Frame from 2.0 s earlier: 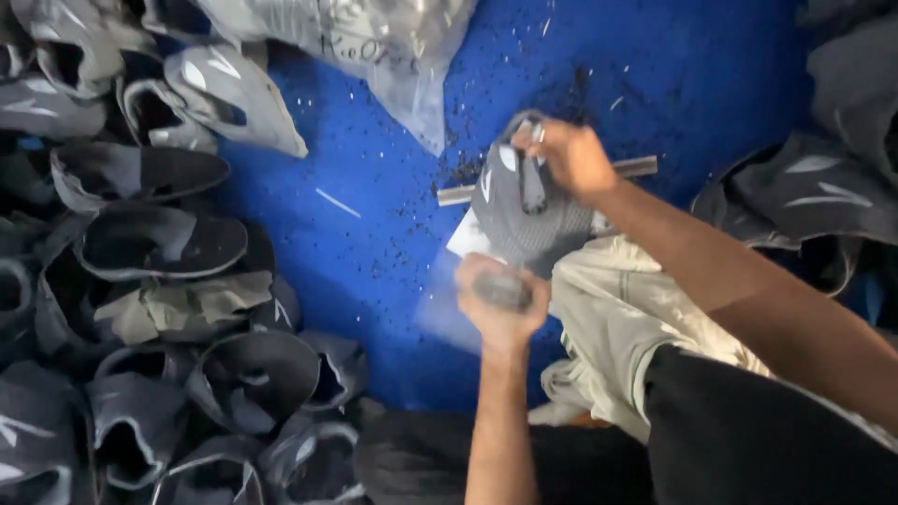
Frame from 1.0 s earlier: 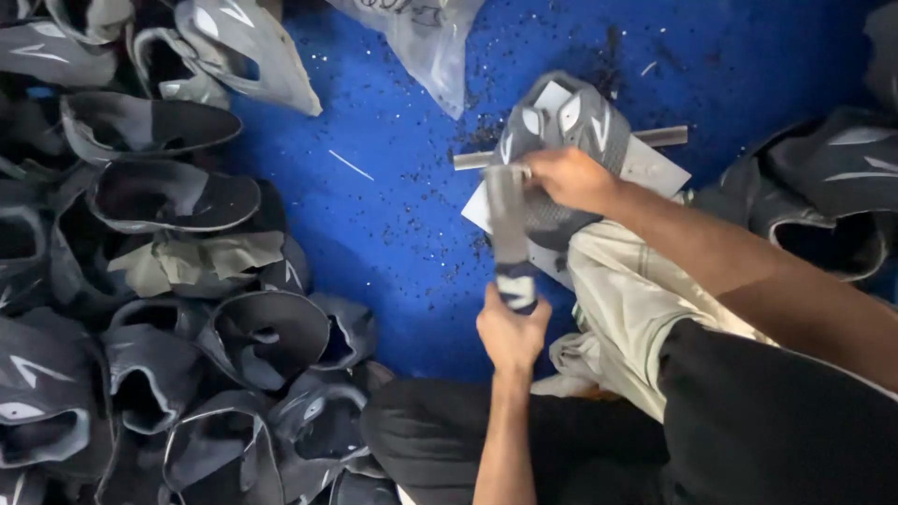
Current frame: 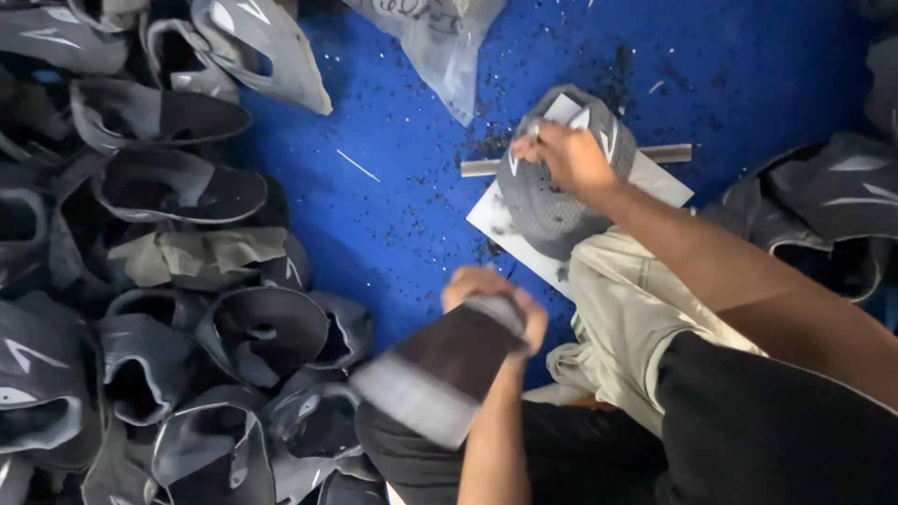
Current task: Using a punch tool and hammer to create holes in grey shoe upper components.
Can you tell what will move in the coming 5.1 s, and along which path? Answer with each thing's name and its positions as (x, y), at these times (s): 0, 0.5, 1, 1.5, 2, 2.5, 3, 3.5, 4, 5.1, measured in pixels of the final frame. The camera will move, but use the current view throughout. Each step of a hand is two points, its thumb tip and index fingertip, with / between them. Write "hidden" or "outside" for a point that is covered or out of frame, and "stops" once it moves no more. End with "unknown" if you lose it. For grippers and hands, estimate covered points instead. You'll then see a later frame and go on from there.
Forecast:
flat metal hammer bar with wrapped handle: (452, 358) (309, 395) (391, 243) (499, 303) (537, 339) stops
small metal hole punch: (535, 136) (533, 110) (535, 90) (600, 74) (644, 84) hidden hidden hidden hidden hidden
grey shoe upper with white markings: (564, 175) (564, 175) (564, 175) (564, 175) (621, 99) outside hidden hidden hidden hidden
grey shoe upper with white markings: (831, 196) (831, 196) (831, 196) (831, 196) (831, 196) (704, 166) (555, 130) (568, 167) (575, 172) (575, 172)
left hand: (525, 288)/(489, 284) (510, 290)/(463, 289) (505, 287)/(464, 285) (534, 347)/(499, 340) (546, 112)/(512, 93) (491, 274)/(450, 231) (531, 124)/(522, 117) (554, 253)/(576, 210) (545, 241)/(530, 214) (522, 189)/(490, 165)
right hand: (531, 144)/(521, 144) (528, 114)/(521, 122) (528, 83)/(524, 95) (597, 73)/(580, 79) (637, 92)/(634, 82) (800, 5)/outside (605, 112)/(580, 72) (640, 224)/(607, 179) (653, 197)/(643, 161) (657, 185)/(644, 173)

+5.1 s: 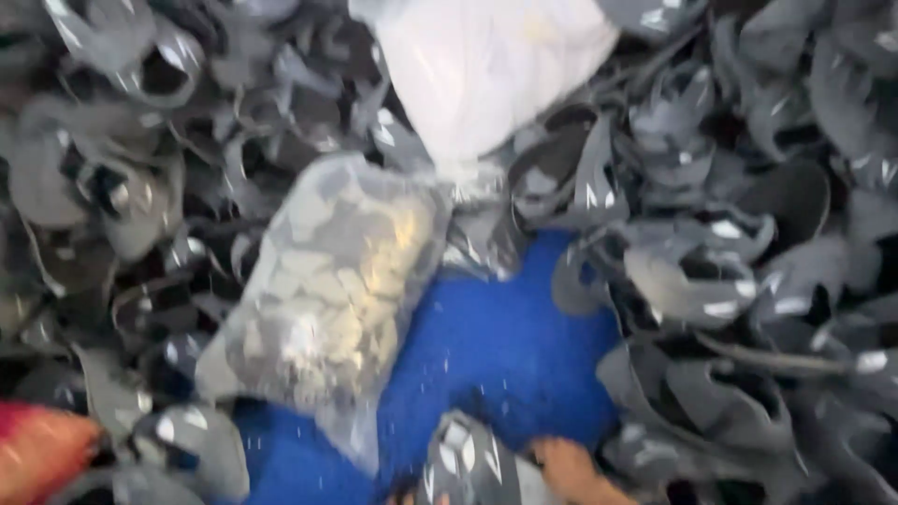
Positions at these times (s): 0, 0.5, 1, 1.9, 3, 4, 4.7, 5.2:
flat metal hammer bar with wrapped handle: outside outside outside outside outside (446, 497) outside (433, 467)
small metal hole punch: hidden (544, 450) (514, 444) (460, 435) (466, 429) hidden (469, 391) (459, 409)
left hand: (441, 478)/(410, 458) outside/(419, 489) outside outside outside outside outside outside
right hand: (548, 454)/(536, 445) (538, 460)/(532, 453) outside (460, 448)/(456, 449) (462, 434)/(454, 439) (466, 440)/(453, 438) (461, 395)/(454, 398) (460, 410)/(453, 402)

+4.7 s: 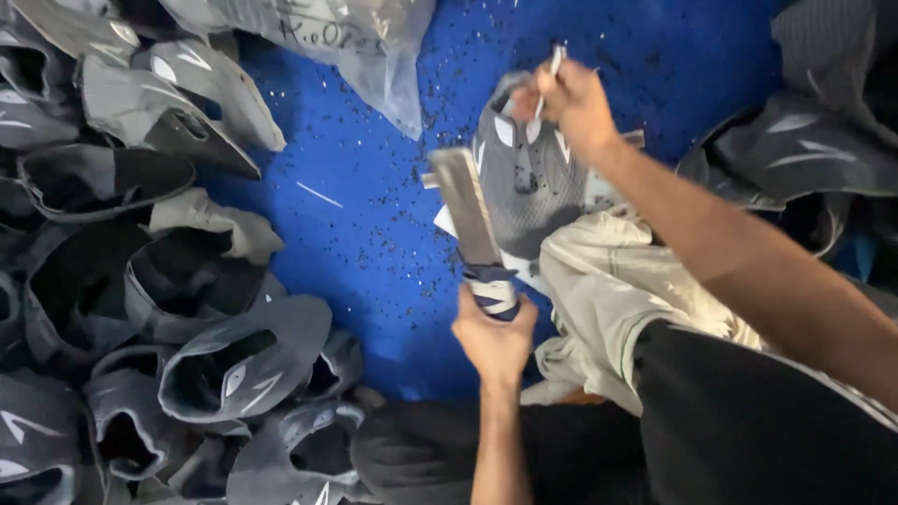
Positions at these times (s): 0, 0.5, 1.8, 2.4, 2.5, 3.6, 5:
flat metal hammer bar with wrapped handle: (474, 241) (501, 187) (436, 373) (453, 323) (487, 225) (497, 191) (511, 364)
small metal hole punch: (549, 81) (531, 108) (496, 149) (500, 141) (497, 130) hidden hidden
grey shoe upper with white markings: (530, 168) (530, 168) (530, 168) (530, 168) (530, 168) (530, 168) outside
left hand: (525, 289)/(495, 279) (532, 263)/(498, 250) (504, 294)/(472, 290) (505, 284)/(472, 278) (519, 278)/(486, 267) (519, 267)/(485, 252) (463, 320)/(452, 298)
right hand: (536, 88)/(525, 92) (533, 110)/(524, 99) (501, 157)/(488, 156) (501, 144)/(491, 143) (502, 138)/(490, 136) (510, 123)/(498, 112) (850, 130)/outside

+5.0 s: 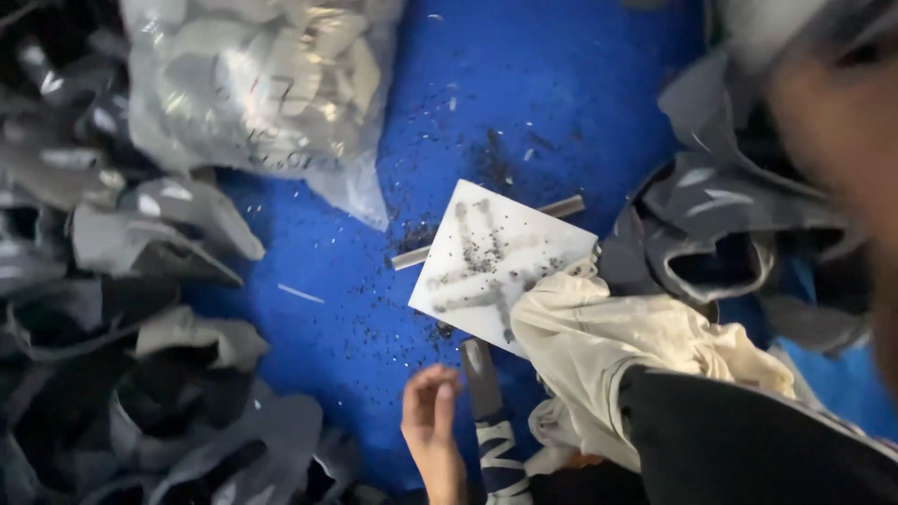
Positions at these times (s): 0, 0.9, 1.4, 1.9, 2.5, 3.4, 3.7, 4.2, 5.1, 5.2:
flat metal hammer bar with wrapped handle: (491, 421) (491, 421) (491, 421) (484, 404) outside (458, 373) (423, 323) (475, 313) (342, 483) (402, 447)
small metal hole punch: hidden hidden hidden (502, 221) (497, 231) (502, 238) (497, 195) (501, 187) (489, 173) (482, 179)
grey shoe upper with white markings: (716, 203) (477, 176) (487, 234) stops
left hand: (447, 391)/(436, 370) (439, 222)/(449, 184) (505, 320)/(506, 280) (526, 442)/(472, 412) (502, 436)/(425, 404) (507, 362)/(478, 363) (500, 374)/(471, 366) (516, 356)/(489, 349) (465, 370)/(417, 373) (463, 334)/(433, 337)
right hand: (718, 198)/(737, 90) (519, 186)/(481, 143) (562, 281)/(520, 254) (498, 224)/(493, 223) (498, 242)/(485, 238) (502, 234)/(490, 235) (491, 198)/(486, 204) (494, 198)/(483, 200) (485, 177)/(476, 178) (486, 187)/(471, 183)

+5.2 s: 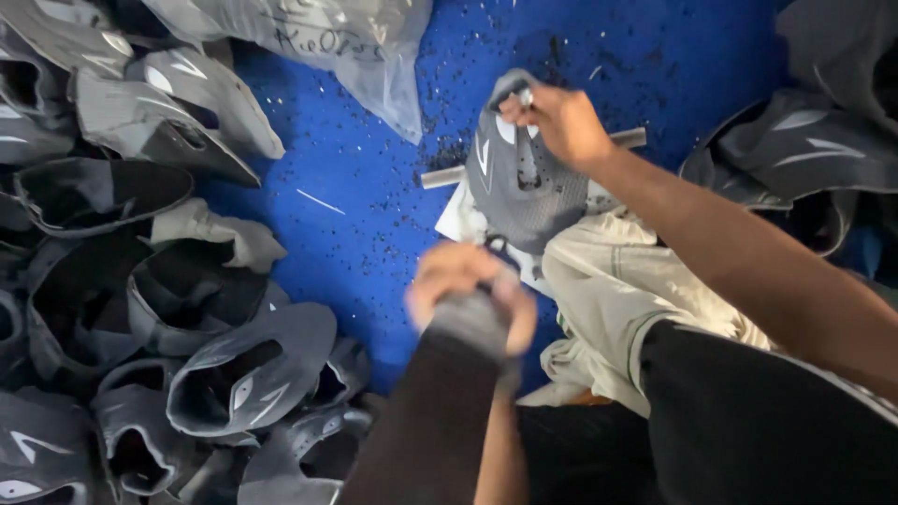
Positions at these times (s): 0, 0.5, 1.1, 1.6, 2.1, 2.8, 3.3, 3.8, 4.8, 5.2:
flat metal hammer bar with wrapped handle: (442, 393) (443, 300) (492, 253) (502, 240) (487, 252) (484, 239) (481, 218) (528, 380) stops
small metal hole punch: (528, 107) (500, 153) (512, 155) (508, 158) (505, 161) (511, 115) (497, 140) (631, 97) hidden hidden
grey shoe upper with white markings: (803, 147) (803, 147) (803, 147) (803, 147) (803, 147) (803, 147) (803, 147) (803, 147) (511, 242) (513, 68)
left hand: (505, 278)/(470, 278) (508, 339)/(479, 338) (527, 301)/(499, 295) (526, 292)/(499, 287) (522, 287)/(489, 280) (525, 282)/(497, 278) (512, 260)/(470, 246) (481, 312)/(452, 302) (487, 253)/(463, 237) (470, 82)/(463, 64)
right hand: (531, 117)/(515, 111) (500, 151)/(495, 153) (507, 163)/(498, 162) (514, 170)/(505, 165) (510, 161)/(496, 158) (509, 114)/(498, 116) (505, 131)/(490, 124) (611, 109)/(601, 101) (583, 275)/(574, 259) (546, 57)/(548, 21)

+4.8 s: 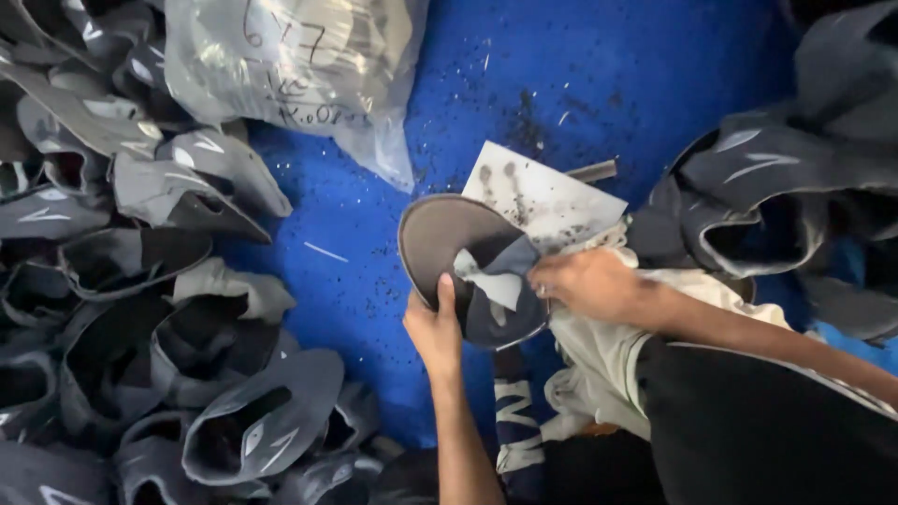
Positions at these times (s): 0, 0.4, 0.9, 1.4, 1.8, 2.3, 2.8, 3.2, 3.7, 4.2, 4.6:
flat metal hammer bar with wrapped handle: (515, 410) (515, 410) (515, 410) (515, 410) (493, 376) (468, 340) (305, 453) (458, 277) (470, 270) (483, 233) (264, 470)
small metal hole punch: hidden hidden hidden (495, 156) (495, 178) (499, 218) (490, 169) (493, 164) (491, 170) (490, 153) (490, 139)
grey shoe upper with white markings: (470, 269) (441, 112) (488, 203) stops
left hand: (448, 283)/(427, 270) (399, 131)/(391, 116) (490, 281)/(497, 243) (530, 382)/(483, 340) (534, 421)/(485, 388) (518, 331)/(482, 328) (471, 389)/(422, 392) (508, 325)/(476, 316) (511, 313)/(482, 312) (517, 298)/(482, 289) (466, 352)/(413, 362)
right hand: (547, 292)/(537, 278) (475, 96)/(472, 63) (561, 227)/(521, 202) (492, 176)/(489, 175) (489, 190)/(488, 191) (507, 220)/(491, 218) (481, 177)/(480, 183) (484, 171)/(476, 172) (493, 170)/(480, 172) (495, 175)/(478, 171) (478, 140)/(475, 143)

